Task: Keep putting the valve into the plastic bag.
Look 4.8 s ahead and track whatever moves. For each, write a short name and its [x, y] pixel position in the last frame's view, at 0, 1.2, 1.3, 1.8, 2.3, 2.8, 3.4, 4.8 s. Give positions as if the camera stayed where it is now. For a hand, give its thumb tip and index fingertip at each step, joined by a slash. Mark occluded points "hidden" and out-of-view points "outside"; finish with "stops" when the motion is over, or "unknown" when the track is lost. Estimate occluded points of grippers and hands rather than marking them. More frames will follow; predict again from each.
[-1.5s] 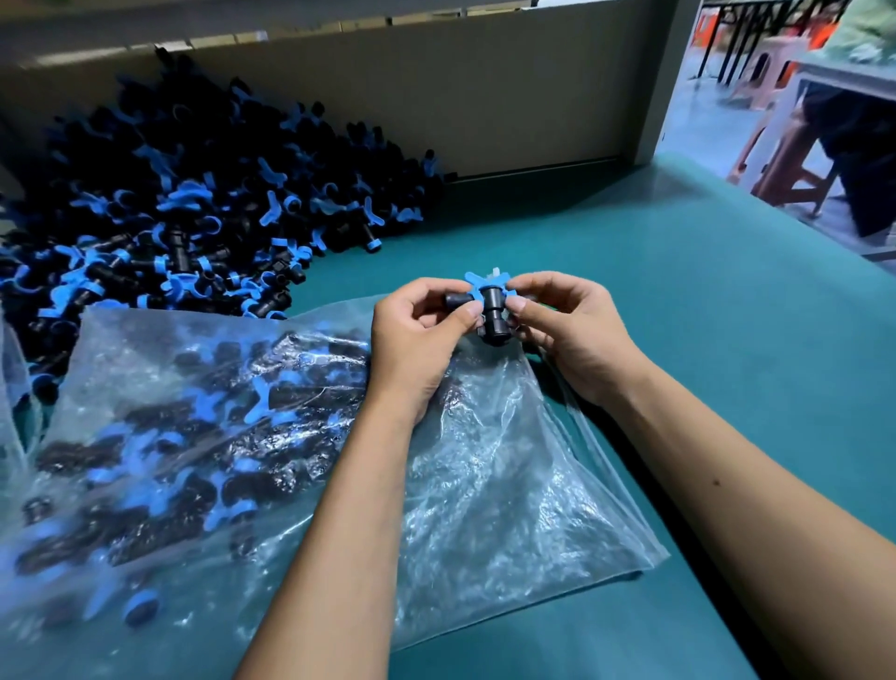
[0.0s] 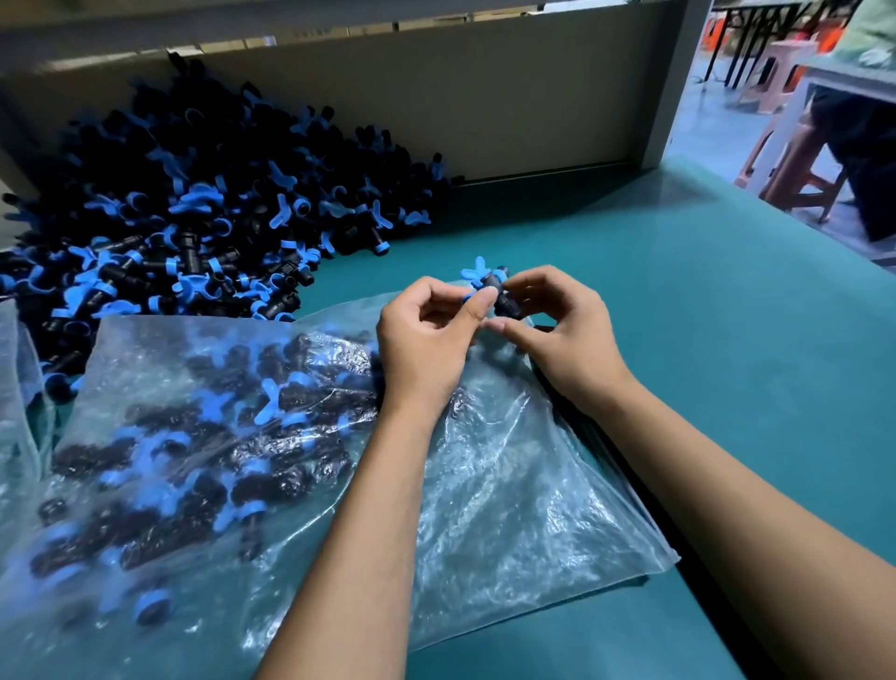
black valve with blue handle: hidden hidden hidden hidden hidden hidden [297, 309] [484, 316]
left hand: [482, 292]/[472, 304] [423, 269]/[423, 265] [417, 264]/[419, 259] [429, 238]/[426, 232] [449, 288]/[450, 289] [336, 259]/[361, 278] [249, 300]/[267, 300] [467, 326]/[457, 310]
right hand: [489, 321]/[504, 297] [503, 307]/[521, 313] [474, 346]/[489, 337] [478, 348]/[460, 343] [497, 352]/[473, 346] [450, 258]/[423, 256] [309, 314]/[261, 314] [496, 317]/[499, 303]

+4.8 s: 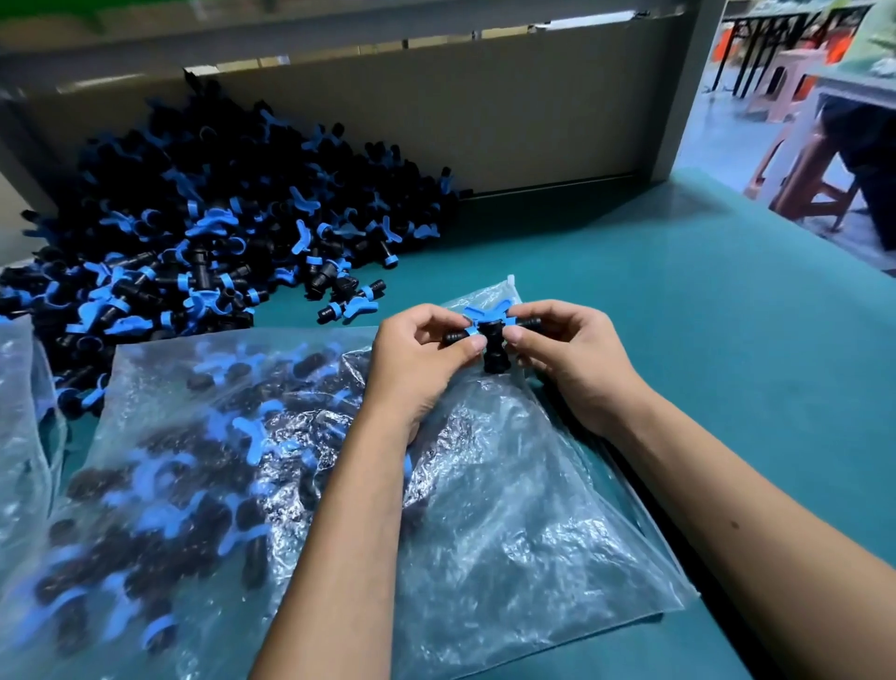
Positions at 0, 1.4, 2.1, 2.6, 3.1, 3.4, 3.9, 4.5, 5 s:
black valve with blue handle: [493, 334] [552, 275] [506, 343] hidden hidden hidden hidden hidden hidden
black valve with blue handle: [351, 301] [351, 301] [351, 301] [351, 301] [351, 301] [357, 303] [365, 306] [439, 289] [495, 325]
left hand: [476, 344]/[466, 327] [534, 366]/[502, 356] [455, 308]/[453, 311] [472, 278]/[466, 282] [477, 306]/[475, 323] [380, 282]/[392, 309] [313, 285]/[334, 296] [395, 288]/[399, 283] [476, 330]/[471, 318]
right hand: [505, 334]/[508, 320] [568, 282]/[546, 299] [512, 334]/[515, 319] [459, 384]/[460, 372] [486, 345]/[495, 367] [541, 255]/[524, 248] [384, 328]/[352, 290] [488, 269]/[464, 284] [515, 318]/[507, 312]

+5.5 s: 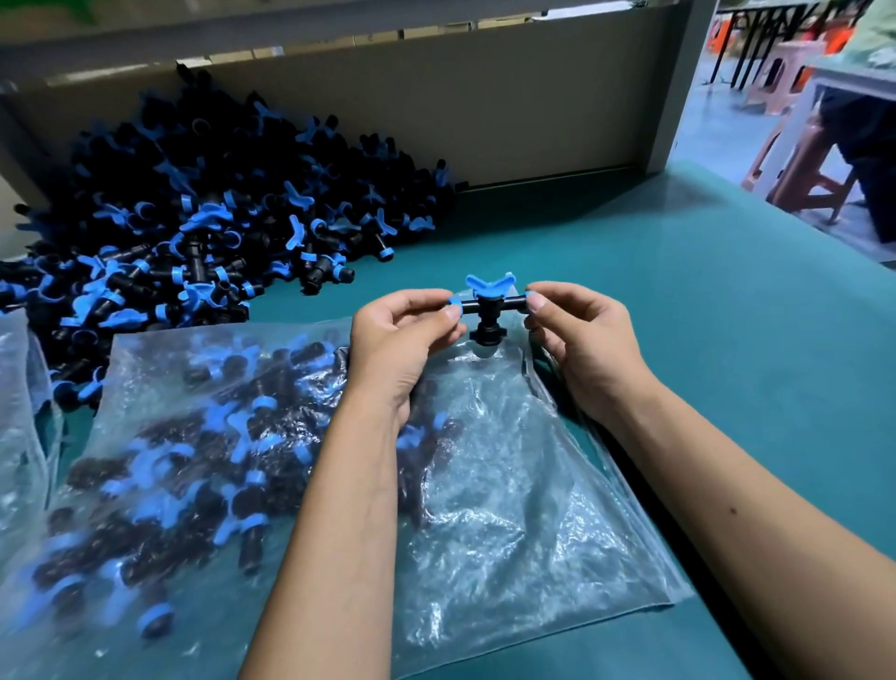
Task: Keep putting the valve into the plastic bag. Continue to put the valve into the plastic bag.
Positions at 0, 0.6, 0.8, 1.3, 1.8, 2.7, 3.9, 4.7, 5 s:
black valve with blue handle: [490, 307] [495, 308] [485, 299] [507, 282] [555, 265] hidden hidden hidden hidden
left hand: [456, 319]/[450, 304] [457, 320]/[455, 309] [460, 308]/[450, 308] [472, 288]/[473, 300] [502, 393]/[509, 363] [462, 283]/[438, 276] [352, 266]/[370, 290] [366, 271]/[378, 292] [364, 270]/[375, 292]
right hand: [525, 304]/[526, 297] [530, 300]/[534, 288] [495, 321]/[518, 298] [531, 297]/[523, 282] [568, 295]/[552, 280] [473, 372]/[485, 380] [501, 318]/[497, 266] [490, 317]/[486, 330] [479, 325]/[505, 289]

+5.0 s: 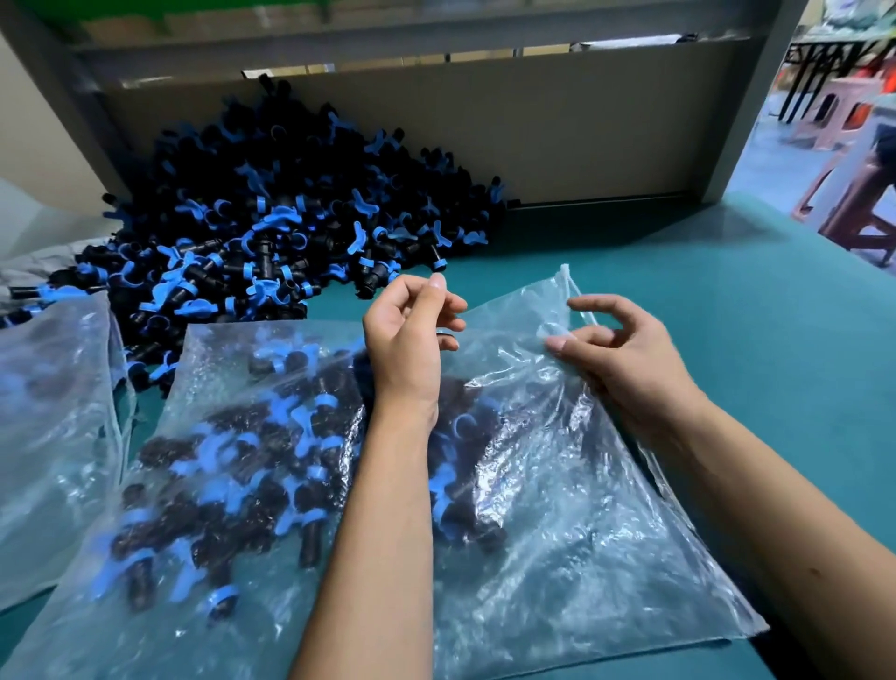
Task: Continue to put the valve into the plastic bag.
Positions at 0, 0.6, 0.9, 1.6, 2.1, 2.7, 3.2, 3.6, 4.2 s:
black valve with blue handle: [377, 275] [377, 275] [390, 295] [536, 327] [537, 348] [544, 340] [546, 328] [608, 291] hidden
left hand: [438, 281]/[448, 303] [283, 288]/[316, 279] [294, 290]/[324, 282] [505, 313]/[504, 312] [528, 352]/[505, 329] [521, 346]/[511, 336] [544, 313]/[523, 326] [554, 411]/[550, 369] [521, 295]/[527, 298]
right hand: [544, 343]/[569, 310] [396, 299]/[388, 279] [395, 313]/[395, 304] [561, 322]/[574, 321] [560, 347]/[567, 334] [569, 339]/[578, 326] [546, 350]/[556, 329] [645, 302]/[613, 307] [546, 366]/[543, 358]

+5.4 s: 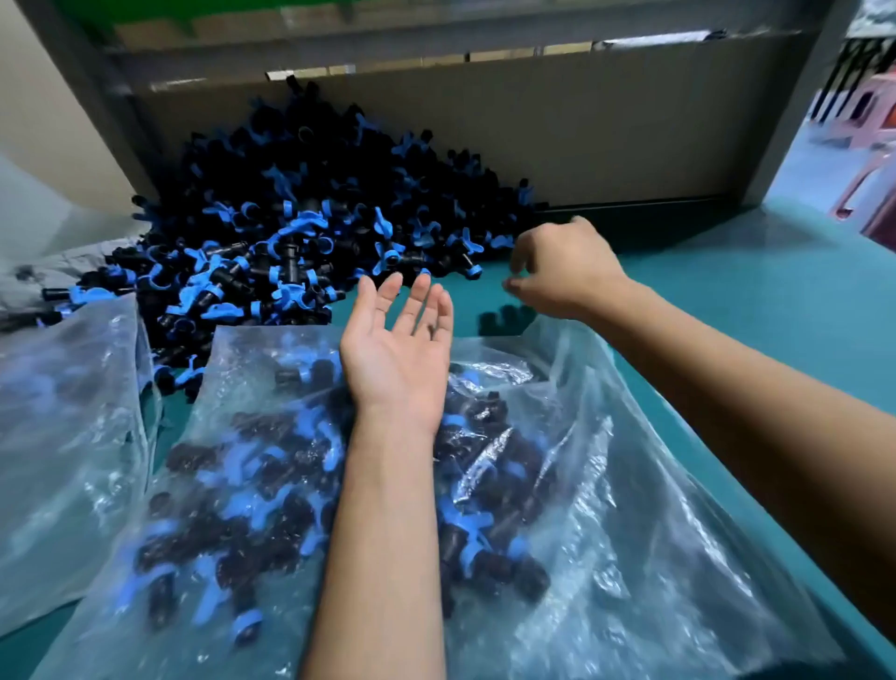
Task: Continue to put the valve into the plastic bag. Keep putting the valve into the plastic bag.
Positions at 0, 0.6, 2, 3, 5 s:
black valve with blue handle: hidden [461, 284] [578, 338] [582, 332] hidden
left hand: [376, 277]/[410, 277] [374, 284]/[410, 273] [537, 348]/[542, 329] [577, 318]/[557, 335] [563, 318]/[571, 323]
right hand: [509, 275]/[518, 271] [467, 294]/[467, 285] [624, 336]/[622, 325] [571, 369]/[594, 335] [570, 399]/[587, 413]

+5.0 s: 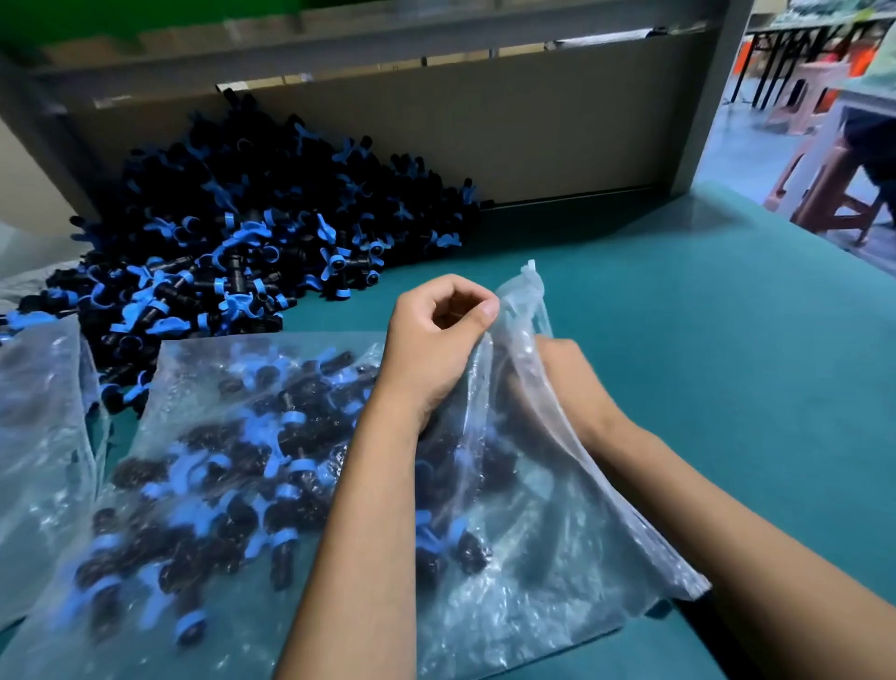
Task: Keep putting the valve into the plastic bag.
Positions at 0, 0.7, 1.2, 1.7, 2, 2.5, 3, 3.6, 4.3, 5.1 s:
black valve with blue handle: hidden hidden [367, 290] [485, 266] [530, 322] [515, 330] [512, 330] [514, 299] [587, 278] [517, 361]
left hand: [488, 307]/[494, 311] [247, 307]/[269, 297] [252, 310]/[271, 300] [340, 276]/[359, 272] [495, 318]/[500, 313] [496, 337]/[489, 325] [492, 335]/[487, 317] [492, 316]/[483, 324] [498, 391]/[496, 387] [439, 309]/[433, 293]
right hand: [502, 382]/[521, 394] [377, 301]/[355, 269] [364, 297]/[361, 286] [468, 265]/[481, 255] [532, 327]/[526, 311] [529, 326]/[518, 329] [526, 334]/[518, 331] [513, 341]/[541, 310] [607, 287]/[589, 299] [509, 353]/[500, 337]

